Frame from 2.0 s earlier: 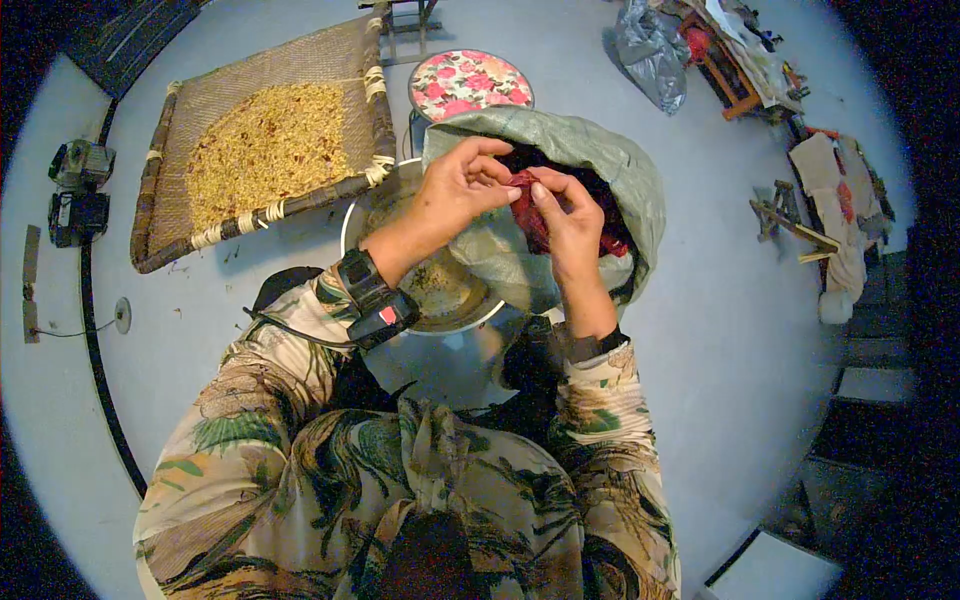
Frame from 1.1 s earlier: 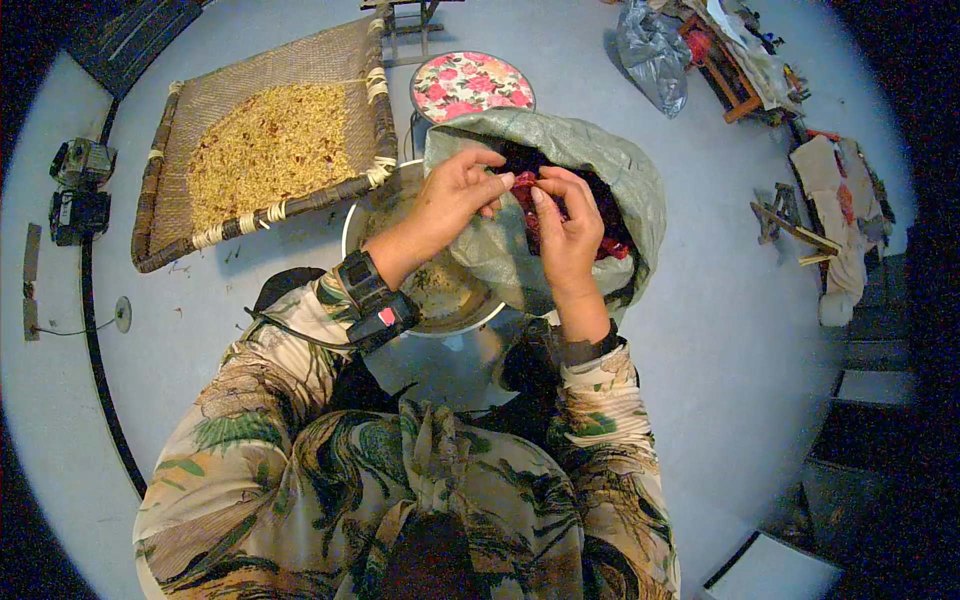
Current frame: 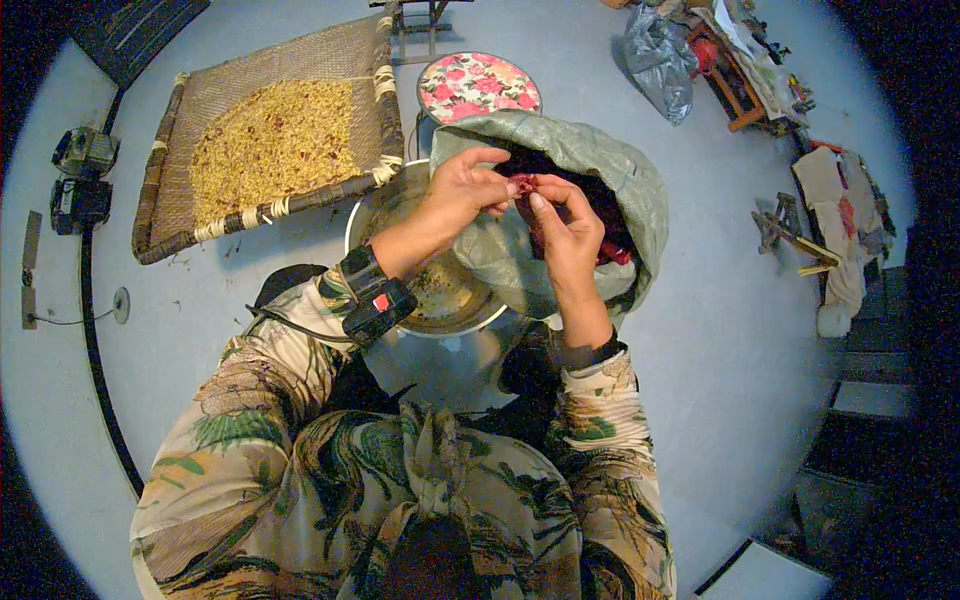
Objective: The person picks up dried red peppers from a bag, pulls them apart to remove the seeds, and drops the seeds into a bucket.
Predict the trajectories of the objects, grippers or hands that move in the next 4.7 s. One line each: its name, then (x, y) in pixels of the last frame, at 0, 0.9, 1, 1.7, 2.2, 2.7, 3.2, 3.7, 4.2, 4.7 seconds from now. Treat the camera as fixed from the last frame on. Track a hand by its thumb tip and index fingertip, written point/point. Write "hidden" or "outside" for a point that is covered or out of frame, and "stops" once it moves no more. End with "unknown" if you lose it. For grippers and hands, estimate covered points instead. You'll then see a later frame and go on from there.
left hand: (512, 186)/(511, 157) (513, 186)/(512, 155) (513, 188)/(512, 156) (508, 187)/(508, 143) (504, 189)/(512, 142) (506, 191)/(514, 141) (506, 189)/(505, 136) (508, 181)/(502, 136) (502, 192)/(505, 139) (510, 196)/(511, 152)

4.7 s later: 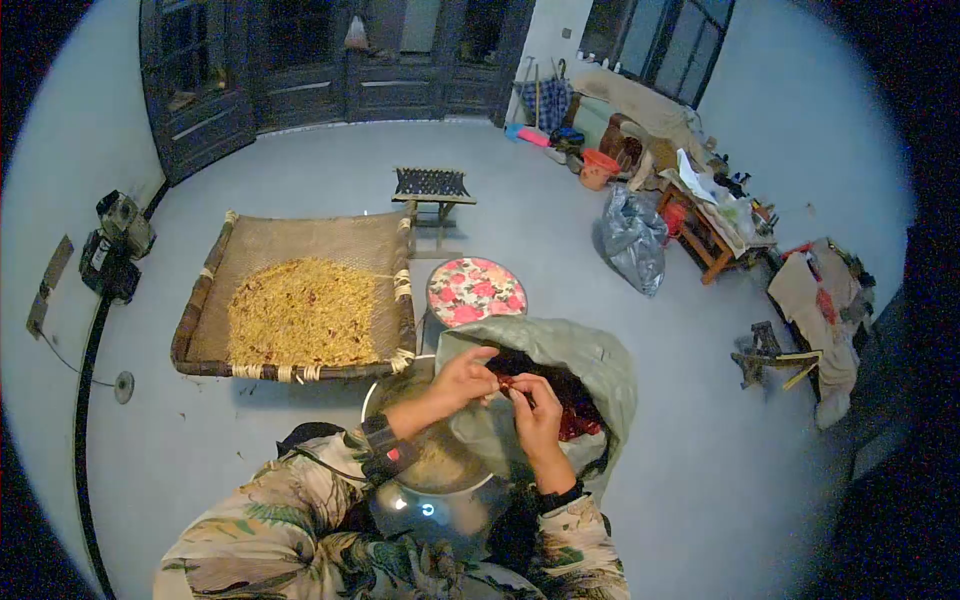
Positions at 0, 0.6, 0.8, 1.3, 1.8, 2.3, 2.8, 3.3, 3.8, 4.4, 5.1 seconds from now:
left hand: (494, 387)/(496, 353) (497, 377)/(502, 356) (498, 373)/(503, 355) (493, 373)/(494, 346) (495, 380)/(497, 347) (496, 376)/(493, 345) (493, 375)/(489, 349) (495, 375)/(494, 354) (493, 373)/(489, 336) (496, 389)/(505, 352) (477, 358)/(473, 317)

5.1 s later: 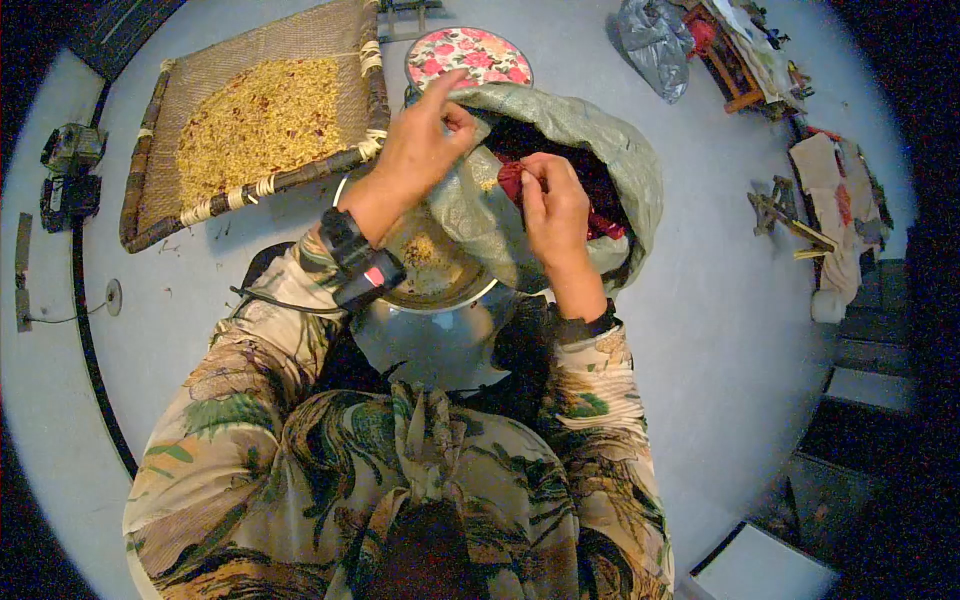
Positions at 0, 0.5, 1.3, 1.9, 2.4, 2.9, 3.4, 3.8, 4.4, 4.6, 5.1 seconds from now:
dried red pepper: (510, 180) (518, 174) (556, 166) (563, 181) hidden hidden hidden hidden hidden hidden hidden
dried red pepper: hidden hidden hidden hidden hidden hidden hidden hidden hidden (524, 148) (568, 176)
left hand: (472, 128)/(464, 73) (478, 134)/(475, 100) (438, 205)/(473, 178) (444, 183)/(468, 174) (473, 171)/(483, 156) (495, 144)/(500, 97) (495, 124)/(500, 75) (492, 124)/(500, 75) (491, 128)/(499, 78) (491, 127)/(495, 80) (489, 139)/(490, 97)
right hand: (530, 174)/(532, 166) (537, 168)/(539, 159) (574, 160)/(576, 155) (574, 173)/(579, 172) (556, 173)/(557, 163) (601, 123)/(592, 117) (571, 101)/(572, 101) (545, 113)/(549, 108) (507, 133)/(512, 120) (529, 156)/(523, 147) (575, 184)/(574, 164)

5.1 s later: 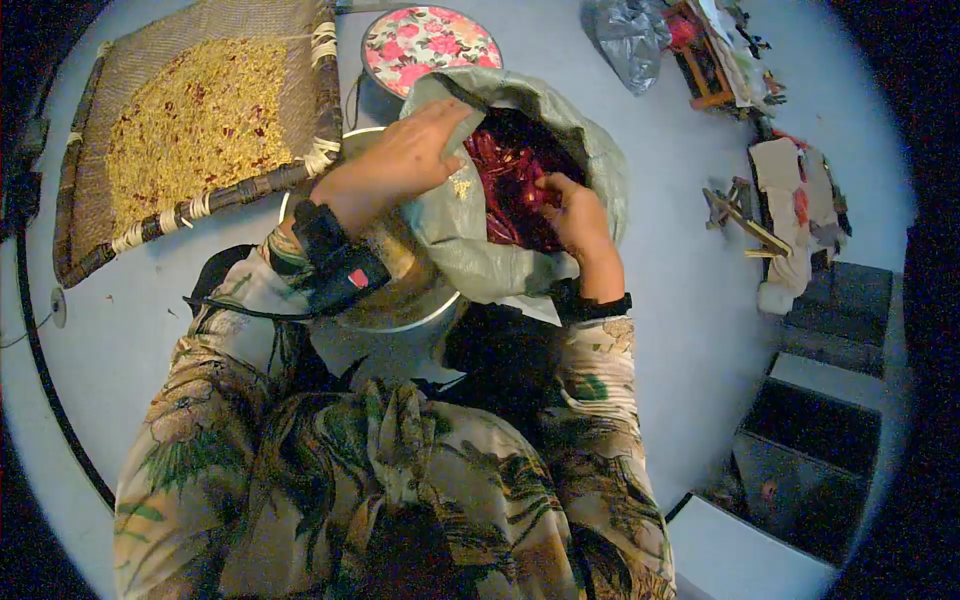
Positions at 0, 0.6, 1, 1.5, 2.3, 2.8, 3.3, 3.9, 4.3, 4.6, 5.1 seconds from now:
dried red pepper: (537, 195) (562, 179) (532, 171) (510, 171) (523, 164) (523, 179) hidden hidden hidden hidden hidden
dried red pepper: hidden hidden hidden hidden hidden hidden hidden hidden hidden (497, 167) (498, 146)
left hand: (457, 158)/(463, 107) (470, 172)/(480, 135) (515, 197)/(527, 148) (509, 187)/(512, 161) (500, 177)/(500, 148) (475, 180)/(484, 149) (471, 174)/(478, 146) stops
right hand: (544, 205)/(545, 183) (579, 158)/(564, 155) (570, 158)/(541, 150) (546, 158)/(515, 147) (534, 171)/(535, 161) (525, 185)/(531, 168) (522, 181)/(537, 158) (521, 179)/(525, 162) (500, 167)/(496, 154) (501, 168)/(504, 155) (504, 156)/(506, 143)

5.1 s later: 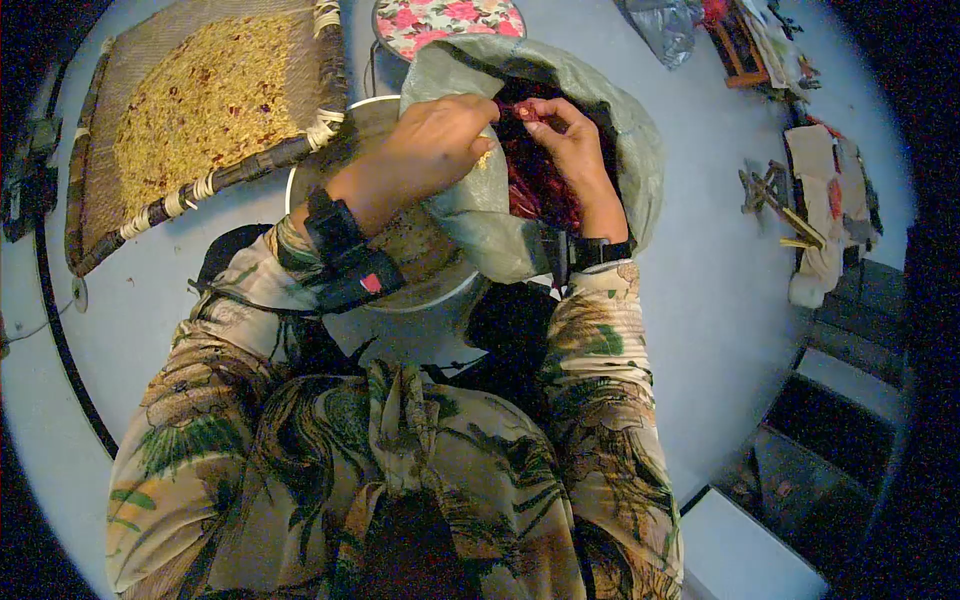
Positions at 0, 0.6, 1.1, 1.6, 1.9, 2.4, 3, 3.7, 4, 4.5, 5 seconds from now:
dried red pepper: hidden hidden hidden hidden (528, 136) (520, 120) (551, 145) (555, 193) (540, 179) (524, 168) (528, 175)
left hand: (484, 144)/(491, 111) (486, 146)/(495, 112) (484, 145)/(491, 115) (482, 144)/(491, 110) (480, 148)/(492, 116) (499, 140)/(502, 102) (525, 150)/(530, 131) (540, 205)/(544, 166) (521, 191)/(523, 151) (508, 182)/(507, 144) (518, 185)/(511, 148)
right hand: (527, 124)/(530, 109) (574, 145)/(584, 135) (544, 127)/(542, 103) (539, 135)/(532, 120) (531, 133)/(536, 124) (540, 122)/(546, 110) (541, 165)/(566, 123) (559, 208)/(566, 183) (542, 202)/(561, 176) (523, 185)/(540, 178) (531, 187)/(530, 182)

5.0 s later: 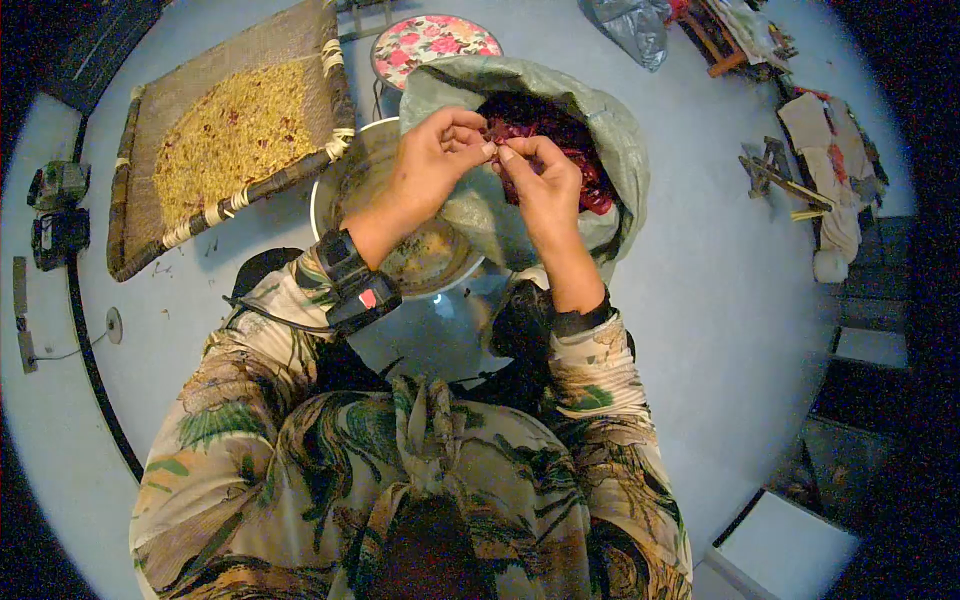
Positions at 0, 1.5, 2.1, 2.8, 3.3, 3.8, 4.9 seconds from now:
left hand: (490, 150)/(482, 125) (479, 137)/(475, 118) (480, 147)/(474, 113) (476, 154)/(472, 109) (475, 148)/(467, 101) stops

